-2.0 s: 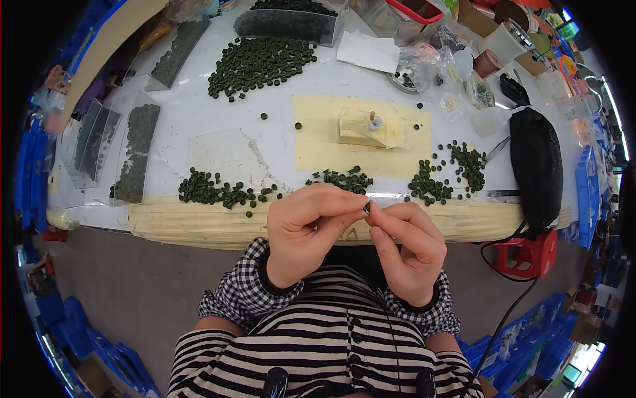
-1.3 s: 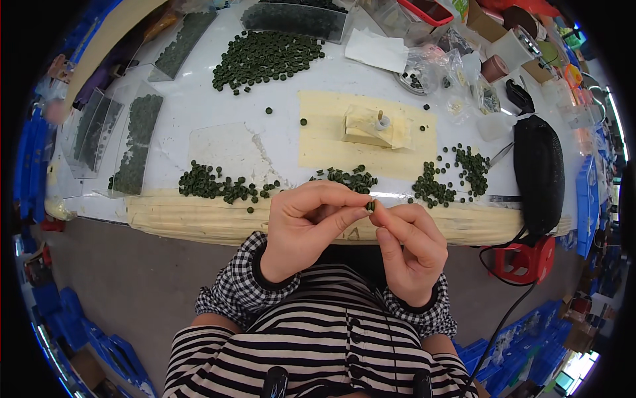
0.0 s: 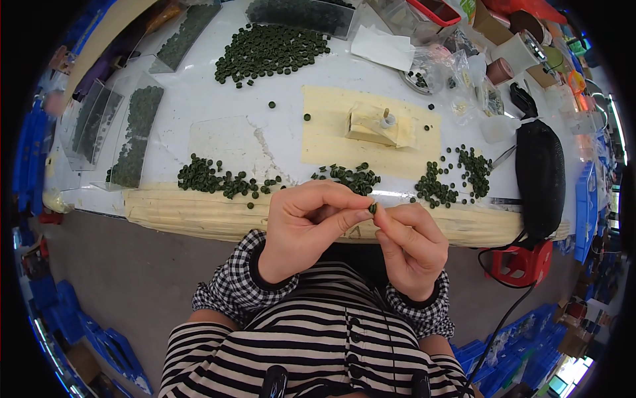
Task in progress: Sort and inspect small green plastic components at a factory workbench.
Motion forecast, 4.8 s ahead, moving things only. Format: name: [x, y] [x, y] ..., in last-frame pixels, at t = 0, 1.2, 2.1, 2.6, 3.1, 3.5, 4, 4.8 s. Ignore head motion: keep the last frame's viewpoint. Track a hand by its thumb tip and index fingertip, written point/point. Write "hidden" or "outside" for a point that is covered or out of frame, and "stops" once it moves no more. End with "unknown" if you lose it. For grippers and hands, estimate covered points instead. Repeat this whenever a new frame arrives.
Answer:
left hand: [357, 218]/[363, 204] [310, 176]/[318, 153] [284, 166]/[306, 150] [293, 171]/[316, 157] [295, 168]/[319, 160] [283, 166]/[317, 170] [327, 192]/[349, 176] [351, 214]/[363, 196]
right hand: [374, 228]/[375, 207] [416, 197]/[419, 188] outside outside outside [389, 224]/[396, 216] [419, 196]/[423, 189] [421, 204]/[426, 195]

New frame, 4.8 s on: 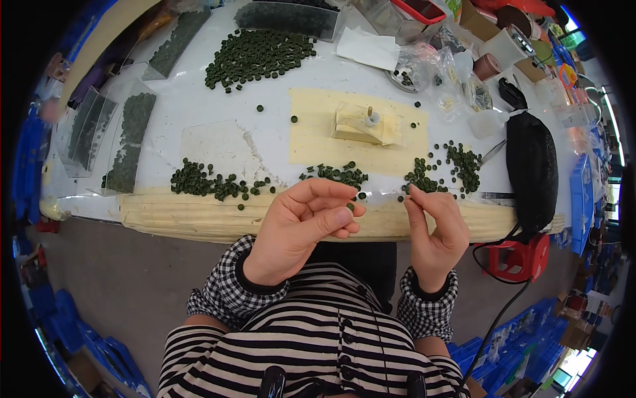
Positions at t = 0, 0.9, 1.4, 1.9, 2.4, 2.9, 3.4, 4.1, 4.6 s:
left hand: [339, 212]/[351, 194] [351, 221]/[357, 201] [348, 220]/[355, 202] [346, 222]/[353, 204] [347, 222]/[356, 205] [350, 217]/[358, 202] [347, 218]/[357, 204] [345, 223]/[356, 212] [340, 225]/[351, 214]
right hand: [410, 201]/[414, 191] [367, 218]/[369, 208] [365, 221]/[368, 207] [366, 230]/[364, 210] [365, 230]/[364, 211] [367, 228]/[366, 209] [365, 230]/[364, 213] [363, 234]/[363, 219] [359, 235]/[359, 220]

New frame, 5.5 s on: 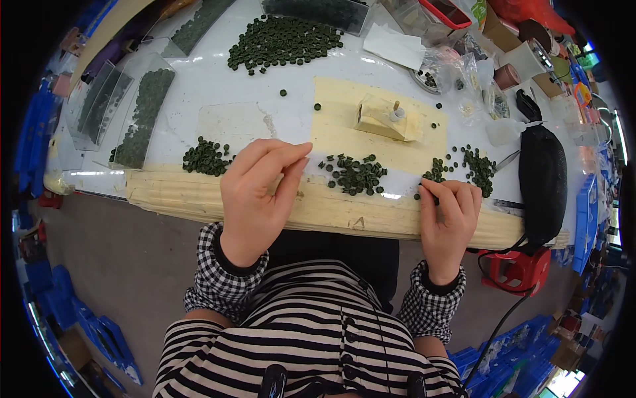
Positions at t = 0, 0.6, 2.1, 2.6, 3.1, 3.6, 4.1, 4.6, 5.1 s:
small green plastic cap: hidden hidden [381, 209] [380, 205] [369, 203] [373, 203] [371, 205] [374, 205] hidden
left hand: [300, 164]/[306, 151] [290, 177]/[289, 172] [365, 209]/[376, 196] [363, 212]/[374, 198] [359, 210]/[369, 194] [359, 212]/[369, 197] [357, 210]/[368, 199] [359, 212]/[371, 197] [350, 192]/[363, 183]
right hand: [427, 192]/[431, 184] [425, 196]/[429, 189] [381, 216]/[389, 205] [380, 212]/[388, 201] [372, 221]/[376, 204] [373, 223]/[379, 202] [372, 226]/[374, 204] [374, 224]/[378, 203] [400, 202]/[404, 185]

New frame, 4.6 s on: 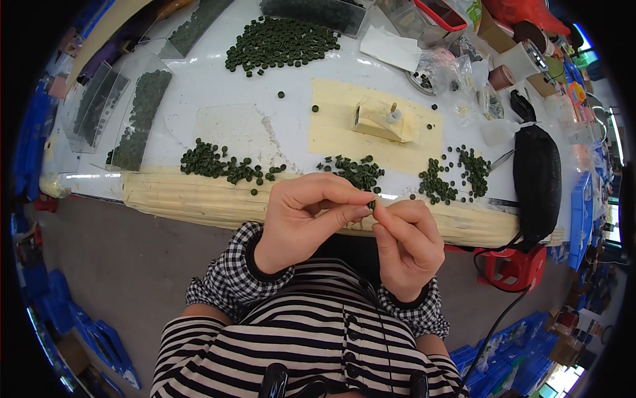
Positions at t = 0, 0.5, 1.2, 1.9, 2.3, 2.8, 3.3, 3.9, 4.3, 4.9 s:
small green plastic cap: hidden hidden hidden [391, 196] [381, 198] [375, 202] [378, 199] [375, 209] [376, 205] [371, 207]
left hand: [357, 212]/[369, 197] [347, 192]/[360, 183] [270, 174]/[268, 162] [361, 204]/[373, 185] [365, 207]/[372, 189] [361, 200]/[374, 194] [366, 208]/[375, 190] [360, 213]/[371, 202] stops
right hand: [372, 223]/[376, 203] [397, 201]/[401, 185] [425, 180]/[429, 177] [398, 199]/[393, 191] [385, 200]/[390, 196] [373, 211]/[383, 200] [374, 213]/[384, 196] [371, 226]/[377, 209] [375, 224]/[381, 205] [367, 226]/[373, 207]

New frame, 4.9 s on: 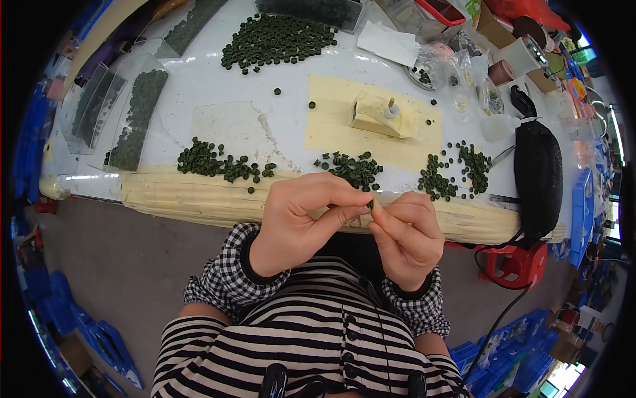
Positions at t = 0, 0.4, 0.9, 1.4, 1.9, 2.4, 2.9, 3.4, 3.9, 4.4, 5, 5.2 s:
small green plastic cap: hidden hidden hidden hidden [246, 134] [327, 166] [371, 195] [374, 198] [376, 200] [377, 200] [377, 210] [377, 211]
small green plastic insert: hidden hidden hidden hidden hidden hidden [393, 194] [396, 199] [382, 200] [380, 200] [378, 210] [378, 211]
left hand: [356, 211]/[368, 195] [337, 180]/[345, 169] [270, 171]/[269, 162] [271, 175]/[274, 164] [234, 143]/[245, 140] [311, 166]/[332, 152] [358, 197]/[371, 181] [365, 203]/[373, 188] [365, 201]/[374, 194] [362, 194]/[373, 200] [365, 202]/[373, 212] [367, 205]/[373, 212]
right hand: [366, 223]/[372, 204] [415, 183]/[422, 164] [413, 186]/[417, 179] [418, 184]/[423, 180] [417, 181]/[421, 174] [419, 181]/[422, 169] [390, 205]/[396, 183] [389, 207]/[395, 192] [381, 207]/[390, 196] [376, 208]/[386, 196] [379, 218]/[384, 205] [378, 220]/[382, 209]

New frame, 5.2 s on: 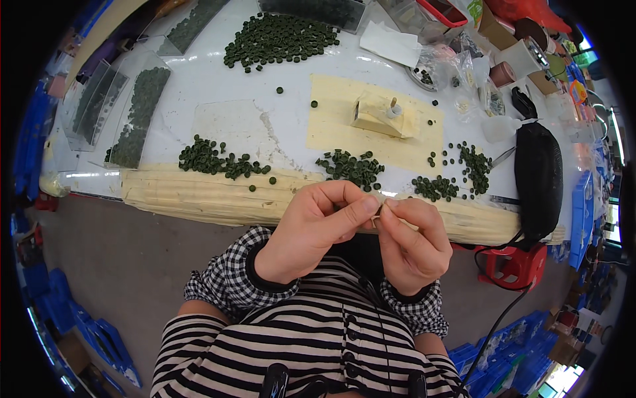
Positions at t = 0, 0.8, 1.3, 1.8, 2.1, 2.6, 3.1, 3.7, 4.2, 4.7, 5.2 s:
small green plastic cap: [379, 210] [381, 204] [382, 213] [381, 204] [380, 202] [378, 203] [371, 195] hidden hidden hidden hidden
small green plastic insert: [380, 210] [382, 204] [383, 213] [382, 204] [381, 202] [379, 203] [372, 195] hidden hidden hidden hidden
left hand: [369, 204]/[375, 211] [370, 217]/[378, 198] [365, 219]/[379, 203] [366, 214]/[375, 193] [367, 210]/[373, 190] [366, 210]/[374, 194] [357, 200]/[365, 187] [295, 148]/[311, 132] [325, 159]/[362, 162] [352, 190]/[374, 182] [363, 209]/[377, 185]
right hand: [379, 219]/[383, 208] [379, 220]/[383, 204] [377, 226]/[382, 209] [379, 220]/[385, 201] [378, 220]/[384, 199] [375, 221]/[380, 200] [375, 215]/[380, 195] [402, 191]/[407, 184] [402, 193]/[410, 191] [389, 215]/[398, 209] [389, 216]/[398, 204]

